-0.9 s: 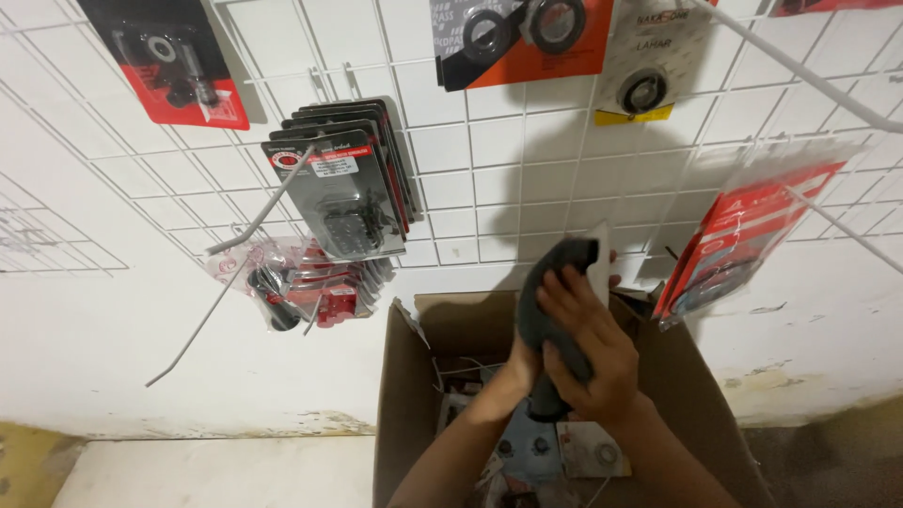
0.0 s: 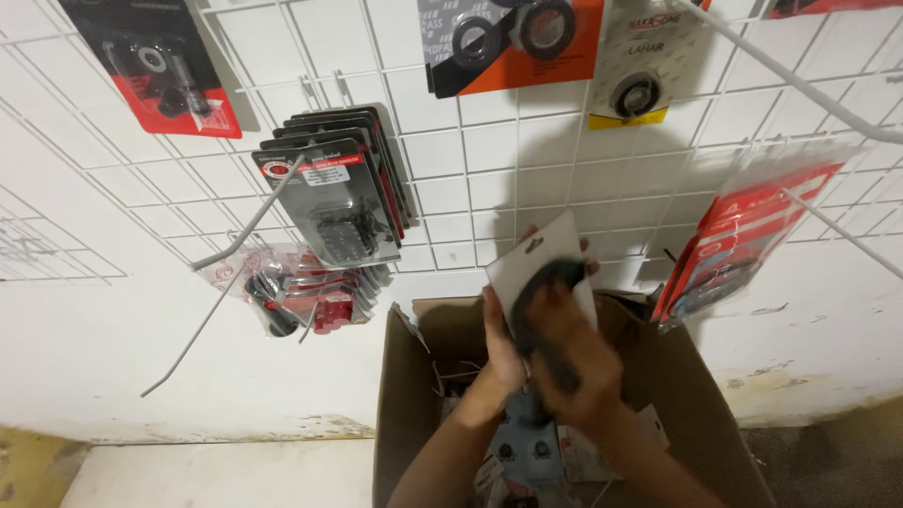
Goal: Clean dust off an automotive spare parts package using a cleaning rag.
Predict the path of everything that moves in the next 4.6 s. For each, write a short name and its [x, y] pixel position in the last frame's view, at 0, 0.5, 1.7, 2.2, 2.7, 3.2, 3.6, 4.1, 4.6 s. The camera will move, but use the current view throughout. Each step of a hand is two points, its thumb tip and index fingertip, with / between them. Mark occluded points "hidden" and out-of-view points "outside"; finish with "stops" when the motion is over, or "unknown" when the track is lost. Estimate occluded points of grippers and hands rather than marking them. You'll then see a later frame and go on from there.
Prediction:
white-backed spare parts package: [545, 275] [550, 287] [593, 289] [591, 279] [562, 285] [515, 270] [506, 274] [500, 280] [560, 269]
dark gray cleaning rag: [539, 327] [528, 336] [543, 315] [537, 308] [550, 302] [525, 337] [527, 348] [573, 326] [545, 322]
left hand: [489, 287]/[537, 224] [485, 286]/[540, 228] [522, 302]/[551, 266] [512, 302]/[527, 276] [507, 266]/[537, 247] [436, 251]/[511, 209] [430, 285]/[449, 257] [429, 291]/[463, 247] [513, 298]/[548, 240]
right hand: [532, 355]/[536, 310] [517, 371]/[517, 331] [530, 339]/[533, 293] [527, 331]/[528, 282] [535, 311]/[552, 308] [520, 374]/[512, 330] [525, 391]/[520, 350] [580, 347]/[569, 314] [536, 340]/[531, 293]

